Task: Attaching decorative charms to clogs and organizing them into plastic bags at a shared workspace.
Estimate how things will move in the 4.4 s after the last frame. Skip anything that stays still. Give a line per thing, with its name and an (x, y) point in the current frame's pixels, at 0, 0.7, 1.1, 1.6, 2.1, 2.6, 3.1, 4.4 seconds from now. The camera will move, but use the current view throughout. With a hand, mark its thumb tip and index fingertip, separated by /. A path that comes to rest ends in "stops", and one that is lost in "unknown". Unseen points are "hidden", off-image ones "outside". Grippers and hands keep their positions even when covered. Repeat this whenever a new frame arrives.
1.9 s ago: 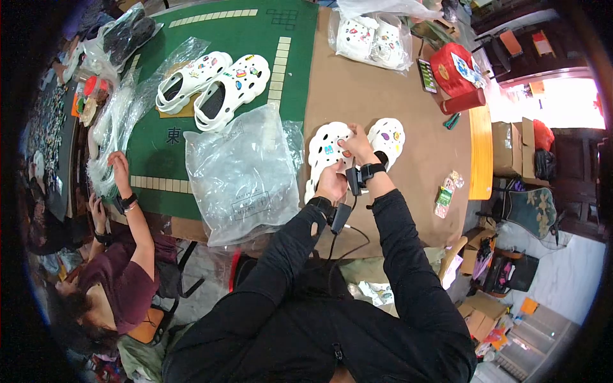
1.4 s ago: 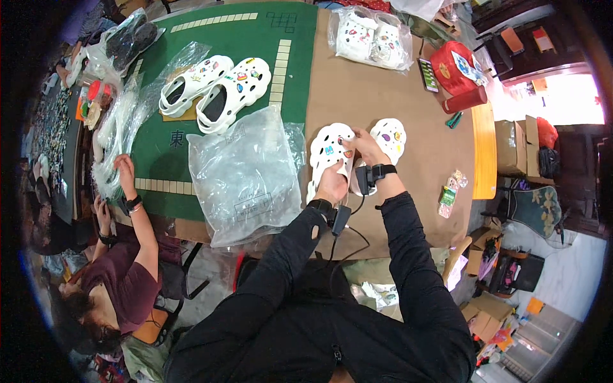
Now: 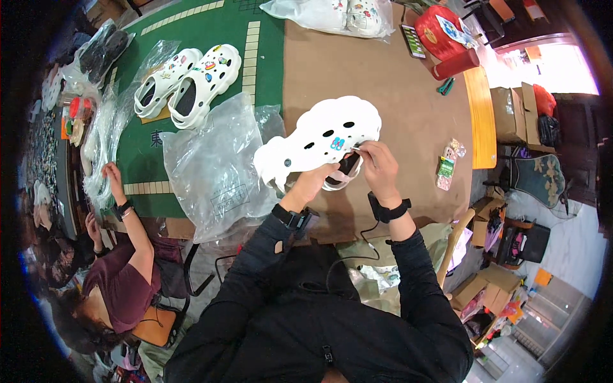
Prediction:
white clog with blue flip-flop charm: (319, 139) (318, 142) (314, 139) (306, 140) (308, 136) (313, 136) (318, 130) (315, 130)
left hand: (337, 165)/(340, 153) (336, 174)/(342, 165) (331, 169)/(336, 153) (330, 167)/(334, 148) (321, 154)/(323, 135) (318, 158)/(320, 136) (322, 165)/(320, 139) (328, 165)/(327, 143)
right hand: (361, 152)/(364, 148) (359, 154)/(362, 148) (352, 150)/(358, 143) (345, 143)/(362, 111) (338, 138)/(354, 106) (337, 147)/(345, 140) (345, 156)/(350, 156) (354, 153)/(362, 151)

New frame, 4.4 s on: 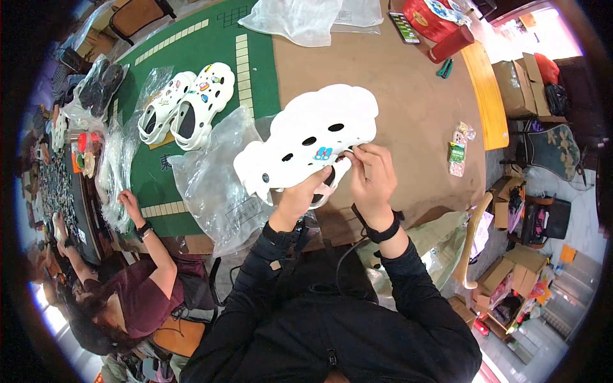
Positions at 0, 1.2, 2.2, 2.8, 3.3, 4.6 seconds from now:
left hand: (327, 169)/(323, 147) (325, 170)/(317, 138) (326, 178)/(316, 147) (326, 173)/(321, 147) (317, 178)/(316, 153) (306, 188)/(299, 139)
right hand: (350, 155)/(357, 152) (343, 149)/(372, 106) (348, 163)/(359, 158) (348, 159)/(357, 155) (341, 162)/(339, 167) (336, 177)/(381, 105)

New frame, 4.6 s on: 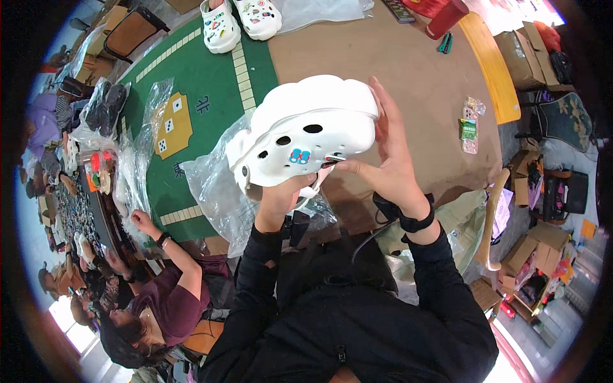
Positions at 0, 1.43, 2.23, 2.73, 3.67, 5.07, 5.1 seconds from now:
white clog with blue flip-flop charm: (305, 130) (303, 130) (273, 129) (283, 75) outside stops
white clog with purple and yellow charms: (313, 191) (313, 191) (313, 175) (302, 146) (313, 80) (304, 88) (307, 85)
left hand: (312, 180)/(300, 132) (316, 161)/(300, 129) (265, 123)/(276, 112) (283, 64)/(292, 58) (283, 94)/(262, 79) (287, 182)/(279, 161) (288, 181)/(279, 161)
right hand: (339, 165)/(376, 86) (333, 139)/(340, 132) (326, 135)/(324, 139) (329, 125)/(326, 124) (349, 61)/(347, 63) (292, 113)/(290, 107) (295, 113)/(294, 107)

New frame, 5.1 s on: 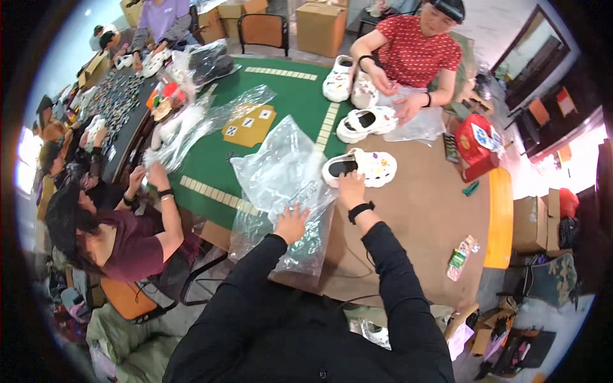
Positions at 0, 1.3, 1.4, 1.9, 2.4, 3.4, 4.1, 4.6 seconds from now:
white clog with purple and yellow charms: (361, 169) (372, 136) stops
stack of translucent plastic bags: (283, 191) (295, 211) (295, 209) (291, 209) (278, 207) (309, 224) stops
left hand: (301, 228)/(305, 210) (273, 251)/(287, 237) (271, 253)/(286, 239) (268, 254)/(283, 238) (270, 253)/(273, 231) (274, 227)/(283, 213) (251, 230)/(242, 210) (252, 241)/(237, 212)
right hand: (341, 182)/(343, 178) (307, 255)/(308, 245) (306, 257)/(305, 247) (302, 257)/(298, 243) (310, 233)/(320, 220) (342, 250)/(363, 245) (360, 261)/(371, 253) (355, 239)/(361, 234)

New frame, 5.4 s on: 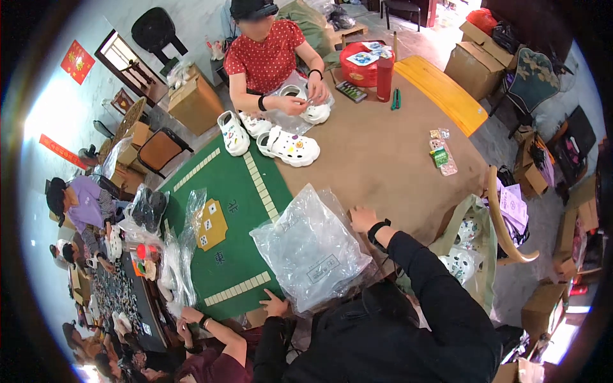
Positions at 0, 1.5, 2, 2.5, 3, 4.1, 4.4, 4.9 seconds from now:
right hand: (354, 222)/(354, 216) (323, 237)/(321, 225) (463, 276)/(350, 298) (313, 226)/(306, 206) (338, 261)/(330, 243) (335, 249)/(335, 239) (337, 247)/(337, 237) (334, 250)/(333, 241)

